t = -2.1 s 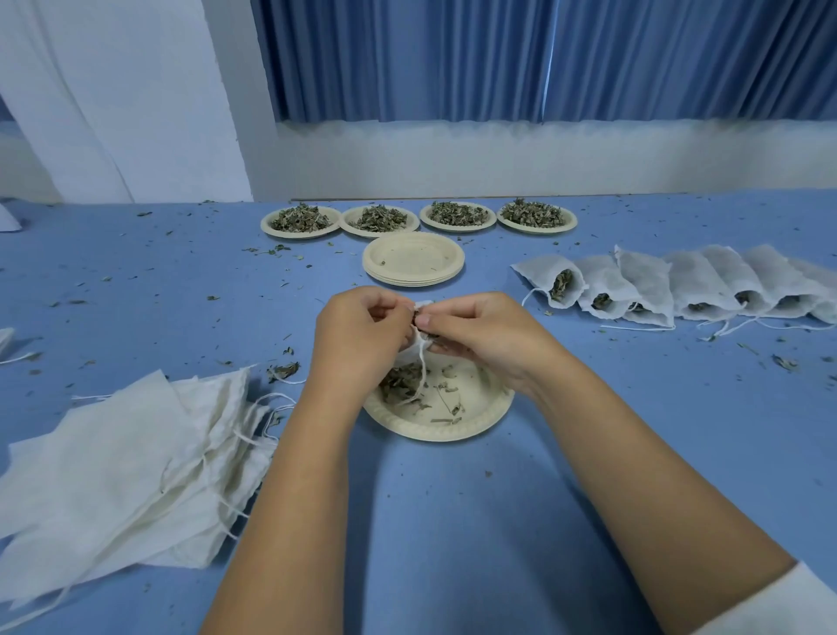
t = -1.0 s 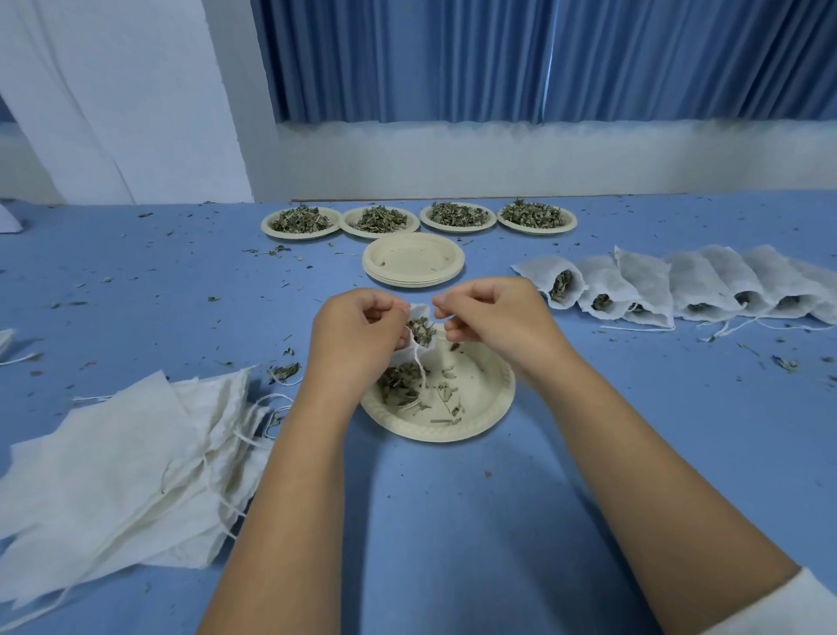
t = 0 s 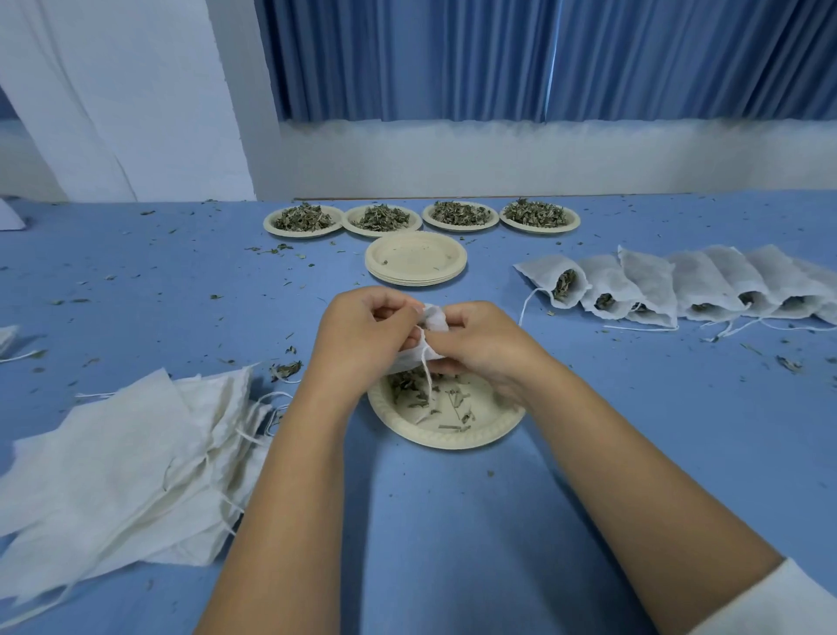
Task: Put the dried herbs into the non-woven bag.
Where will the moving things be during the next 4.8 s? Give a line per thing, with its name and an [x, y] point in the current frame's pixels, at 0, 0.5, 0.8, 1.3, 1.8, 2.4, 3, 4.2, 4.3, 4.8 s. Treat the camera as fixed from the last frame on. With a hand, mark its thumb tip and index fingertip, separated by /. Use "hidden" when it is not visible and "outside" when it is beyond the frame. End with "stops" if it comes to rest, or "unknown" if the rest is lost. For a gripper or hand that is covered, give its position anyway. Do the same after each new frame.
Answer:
white non-woven drawstring bag: [418, 343] [412, 345] [386, 339] [388, 337] [393, 338] [395, 339] [371, 324] [412, 341] stops
pinch of dried herbs: [412, 385] [412, 385] [412, 385] [412, 385] [412, 385] [421, 400] [462, 334] [427, 314] [426, 314] [424, 324]
left hand: [412, 307]/[423, 310] [406, 306]/[417, 308] [371, 298]/[382, 300] [377, 299]/[387, 303] [384, 300]/[391, 304] [385, 300]/[393, 303] [348, 281]/[361, 281] [397, 303]/[409, 303] stops
right hand: [417, 343]/[413, 344] [408, 322]/[409, 336] [410, 366]/[415, 352] [435, 365]/[423, 368] [449, 418]/[434, 380] [414, 413]/[410, 399] [455, 343]/[450, 329] [422, 314]/[419, 298] [423, 322]/[416, 307] [441, 327]/[409, 312]

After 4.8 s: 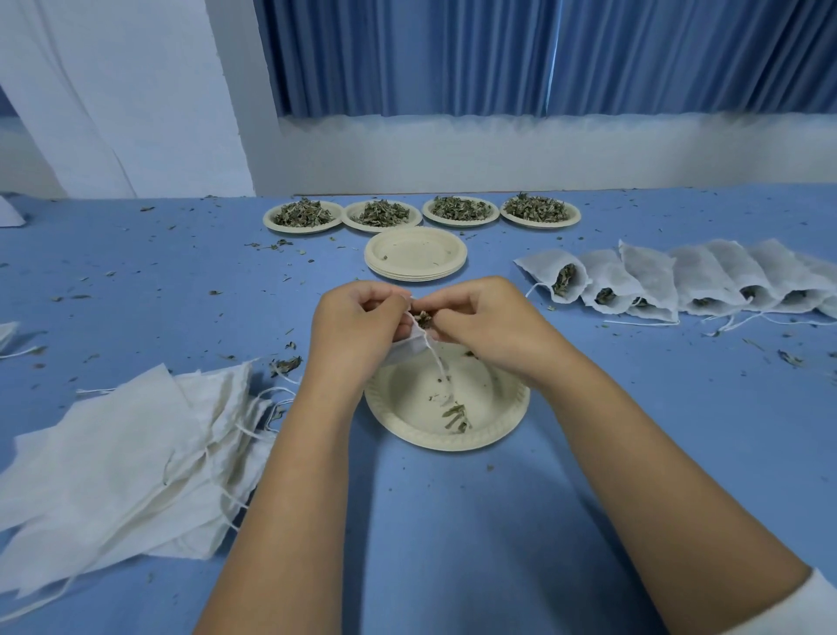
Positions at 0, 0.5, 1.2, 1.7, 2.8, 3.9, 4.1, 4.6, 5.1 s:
white non-woven drawstring bag: [411, 340] [420, 321] [396, 334] [402, 335] [403, 333] [408, 337] [413, 340] [409, 334] [410, 333]
left hand: [398, 297]/[410, 297] [406, 295]/[418, 298] [382, 294]/[392, 299] [389, 297]/[399, 301] [391, 297]/[399, 300] [398, 295]/[410, 297] [411, 295]/[422, 299] [393, 292]/[405, 295] [395, 292]/[404, 296]
right hand: [440, 322]/[408, 306] [420, 320]/[427, 301] [451, 363]/[435, 349] [430, 393]/[424, 386] [452, 326]/[446, 319] [414, 326]/[408, 341] [421, 334]/[425, 343] [469, 326]/[461, 340] [467, 353]/[443, 346]

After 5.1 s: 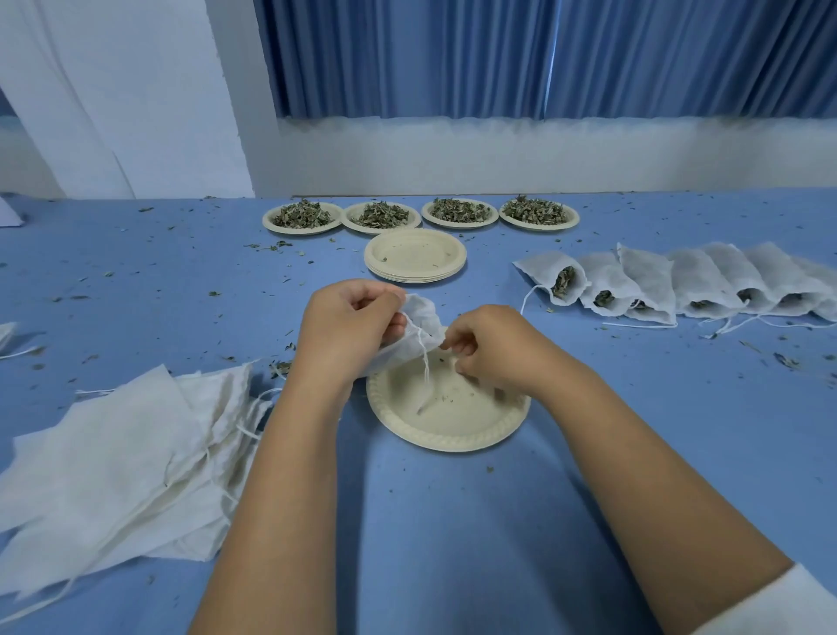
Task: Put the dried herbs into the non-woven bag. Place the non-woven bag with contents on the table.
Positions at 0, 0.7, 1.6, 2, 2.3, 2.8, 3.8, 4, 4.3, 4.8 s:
white non-woven drawstring bag: [411, 335] [410, 334] [420, 348] [410, 334] [416, 340] [434, 338] [500, 267] [511, 275] [511, 278] [517, 275]
beige paper plate: [447, 391] [447, 391] [447, 391] [447, 391] [447, 391] [447, 391] [484, 402] [482, 400] [466, 379] [417, 311]
left hand: [395, 294]/[405, 298] [397, 294]/[405, 298] [422, 298]/[435, 299] [400, 286]/[415, 282] [413, 290]/[428, 289] [428, 293]/[441, 296] [431, 360]/[412, 358] [410, 365]/[415, 362] [394, 348]/[400, 359] [345, 305]/[359, 315]
right hand: [467, 355]/[443, 348] [440, 296]/[448, 288] [406, 350]/[427, 346] [418, 328]/[408, 325] [424, 336]/[417, 330] [429, 328]/[432, 333] [527, 289]/[521, 261] [547, 300]/[527, 302] [548, 290]/[542, 272] [478, 303]/[480, 315]

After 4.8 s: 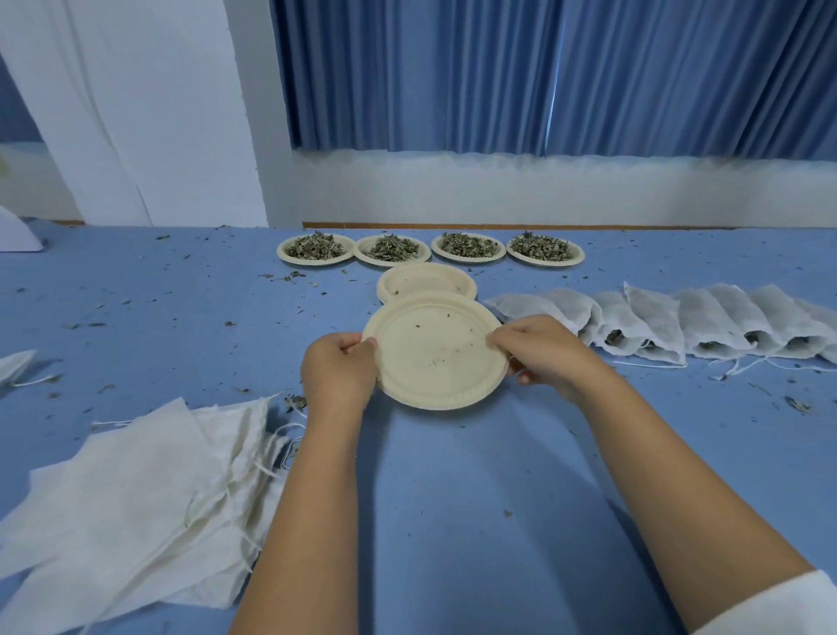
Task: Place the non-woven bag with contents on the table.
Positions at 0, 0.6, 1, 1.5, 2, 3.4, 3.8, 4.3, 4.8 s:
beige paper plate: [435, 350] [426, 282] [421, 283] [429, 283] stops
beige paper plate: [392, 251] [392, 251] [392, 251] [392, 251] [389, 253] [362, 280] [413, 370] [441, 408] [454, 421]
clump of dried herbs: hidden hidden hidden hidden hidden [352, 276] [409, 365] [446, 414] [446, 414]
left hand: [362, 340]/[376, 350] [332, 333]/[345, 322] [339, 336]/[351, 326] [327, 331]/[337, 319] [328, 328]/[338, 318] [316, 327]/[336, 323] [343, 357]/[333, 341] [377, 393]/[376, 390] [358, 379]/[357, 364]
right hand: [492, 341]/[495, 353] [450, 294]/[487, 289] [423, 298]/[425, 308] [355, 280]/[367, 274] [368, 283]/[369, 272] [406, 316]/[394, 321] [484, 417]/[470, 416] [472, 374]/[471, 381] [248, 381]/[280, 399]

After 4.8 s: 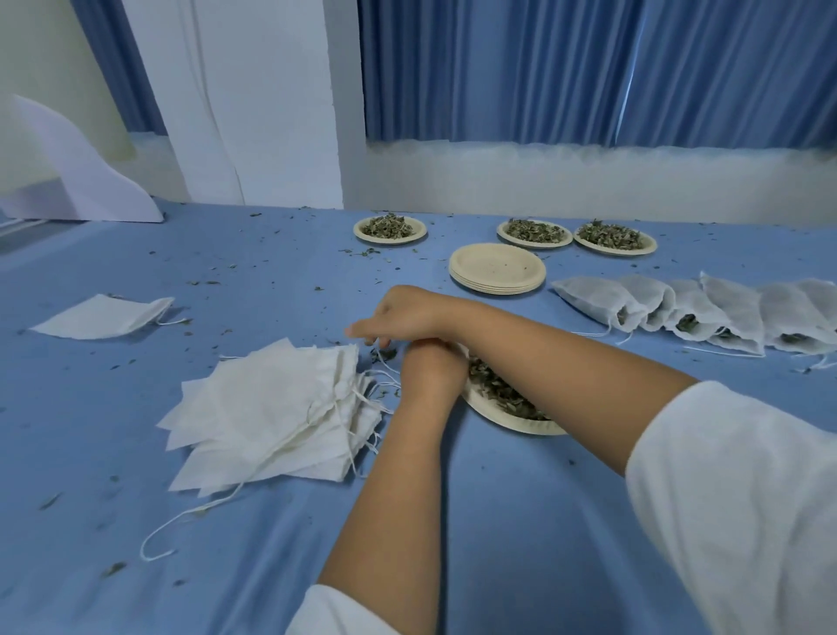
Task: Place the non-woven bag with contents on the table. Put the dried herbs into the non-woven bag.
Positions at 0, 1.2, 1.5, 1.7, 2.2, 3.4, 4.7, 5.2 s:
white non-woven drawstring bag: [268, 395] [461, 278] [487, 273] [461, 278] [515, 294] [494, 311] [510, 322] [508, 336]
clump of dried herbs: [504, 389] [504, 389] [504, 389] [504, 389] [504, 389] [504, 389] [532, 305] [521, 330]
left hand: [435, 339]/[432, 328] [481, 290]/[469, 284] [463, 276]/[471, 288] [428, 275]/[437, 283] [497, 298]/[498, 302] [470, 303]/[474, 297] [487, 309]/[493, 313] [492, 304]/[505, 307]
right hand: [347, 329]/[369, 349] [488, 278]/[495, 289] [513, 260]/[503, 268] [527, 291]/[516, 294] [508, 301]/[505, 311] [513, 373]/[510, 349] [527, 304]/[531, 287] [515, 335]/[510, 326]

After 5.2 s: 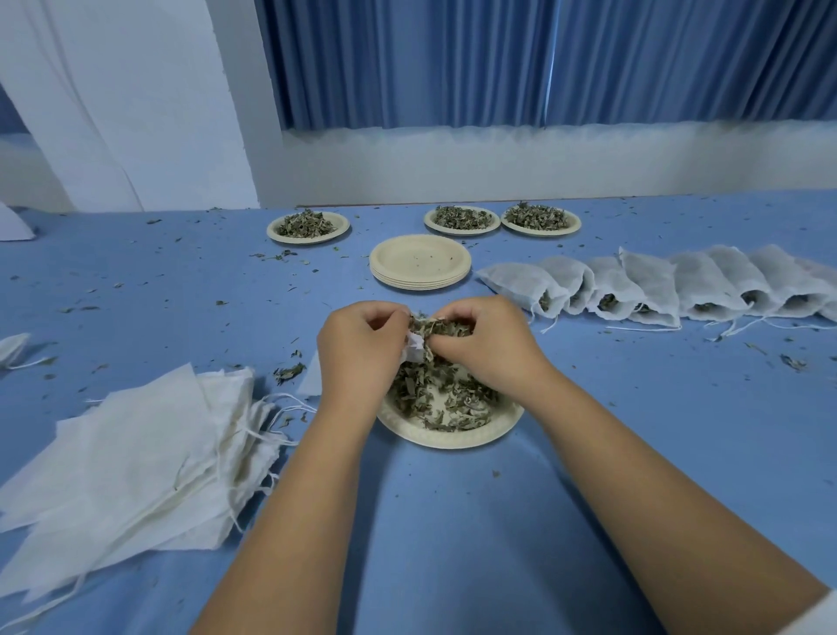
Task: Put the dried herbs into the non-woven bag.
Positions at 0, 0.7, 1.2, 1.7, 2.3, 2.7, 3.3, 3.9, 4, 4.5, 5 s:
white non-woven drawstring bag: [411, 346] [411, 345] [427, 356] [403, 338] [415, 342] [414, 342] [419, 334] [420, 335] [414, 334] [401, 334] [409, 336]
clump of dried herbs: [439, 330] [434, 337] [441, 345] [420, 336] [426, 321] [419, 328] [422, 326] [423, 328] [418, 328] [401, 325] [410, 330]
left hand: [401, 307]/[414, 310] [413, 303]/[423, 305] [430, 316]/[438, 319] [388, 299]/[394, 299] [398, 299]/[405, 298] [401, 300]/[412, 306] [402, 299]/[414, 302] [401, 300]/[411, 303] [395, 297]/[404, 300] [379, 299]/[390, 304] [387, 304]/[400, 306]
right hand: [430, 338]/[424, 329] [430, 323]/[431, 318] [444, 338]/[453, 326] [423, 306]/[428, 309] [426, 325]/[440, 313] [425, 334]/[413, 321] [440, 312]/[444, 299] [440, 315]/[438, 315] [424, 345]/[430, 328] [475, 309]/[475, 298] [425, 329]/[424, 321]

